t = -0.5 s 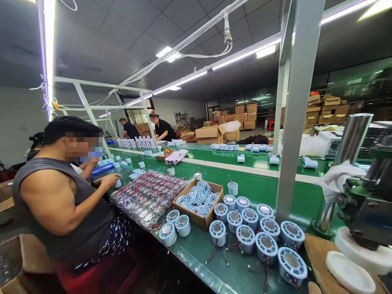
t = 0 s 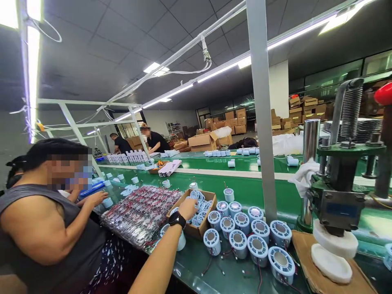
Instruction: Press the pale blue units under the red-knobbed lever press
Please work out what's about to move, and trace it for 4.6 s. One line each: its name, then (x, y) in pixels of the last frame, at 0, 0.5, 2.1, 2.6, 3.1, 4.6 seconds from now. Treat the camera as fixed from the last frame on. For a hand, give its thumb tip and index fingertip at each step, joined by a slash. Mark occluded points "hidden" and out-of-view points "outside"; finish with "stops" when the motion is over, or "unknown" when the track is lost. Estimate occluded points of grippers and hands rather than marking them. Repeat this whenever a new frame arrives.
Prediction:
red-knobbed press lever: (385, 123) (385, 123) (385, 123) (380, 107) outside outside
pale blue round unit: hidden outside outside (331, 271) (338, 244) (337, 243)
left hand: (204, 202)/(201, 199) outside unknown

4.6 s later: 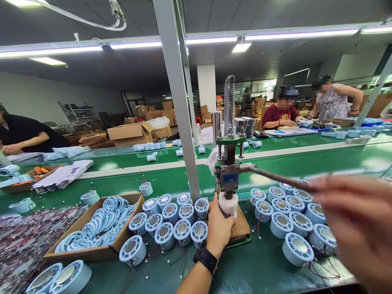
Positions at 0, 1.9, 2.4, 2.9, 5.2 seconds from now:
red-knobbed press lever: (300, 185) (250, 118) (250, 118) (250, 118) (245, 117)
pale blue round unit: (228, 215) (163, 264) (163, 264) (163, 264) hidden
pale blue round unit: hidden hidden hidden (246, 176) (213, 219)
pale blue slotted ring cover: hidden (80, 230) (144, 246) (210, 262) hidden
left hand: (235, 217)/(222, 191) (77, 223)/(79, 228) unknown

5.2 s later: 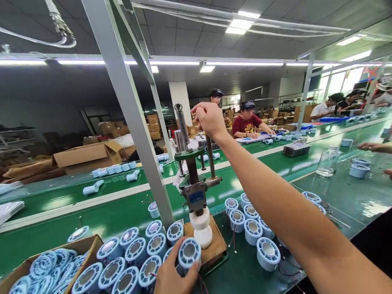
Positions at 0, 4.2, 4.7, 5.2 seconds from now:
pale blue round unit: (189, 254) (183, 285) stops
pale blue round unit: hidden (234, 280) (250, 292) (254, 291)
left hand: (192, 264)/(185, 243) outside unknown
right hand: (197, 110)/(189, 116) (230, 289)/(222, 265) outside/(237, 276) outside/(248, 279)

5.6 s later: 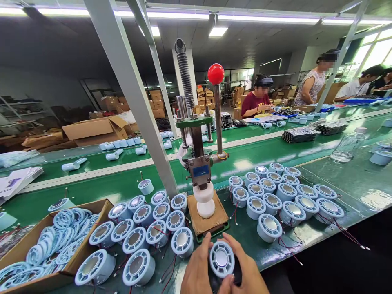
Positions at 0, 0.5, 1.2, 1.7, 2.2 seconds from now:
red-knobbed press lever: (217, 96) (217, 96) (211, 106) (231, 102) (244, 116)
pale blue round unit: (222, 259) (216, 259) (200, 198) (201, 199) (203, 205)
right hand: (229, 278)/(220, 239) (225, 272)/(210, 242) (199, 61)/(191, 70) (224, 74)/(209, 67) (242, 91)/(230, 98)

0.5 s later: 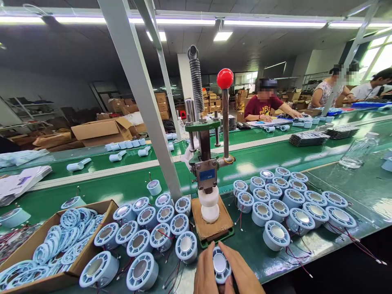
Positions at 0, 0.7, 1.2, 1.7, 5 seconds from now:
red-knobbed press lever: (225, 100) (219, 108) (242, 105) (256, 119) (226, 99)
pale blue round unit: (220, 265) (206, 201) (207, 202) (208, 208) (150, 269)
right hand: (230, 278)/(215, 246) (209, 65)/(200, 73) (237, 78)/(221, 71) (255, 95)/(242, 102) (268, 277)/(250, 279)

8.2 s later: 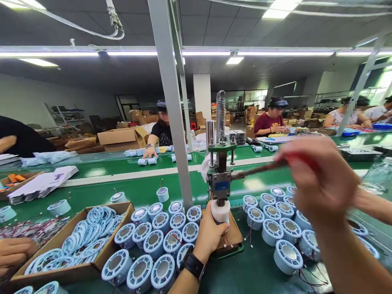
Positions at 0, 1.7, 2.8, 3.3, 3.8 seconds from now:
pale blue round unit: (220, 220) (189, 260) hidden hidden hidden
pale blue round unit: hidden hidden (306, 175) (321, 180) (323, 177)
left hand: (227, 225)/(218, 199) outside/(183, 269) unknown

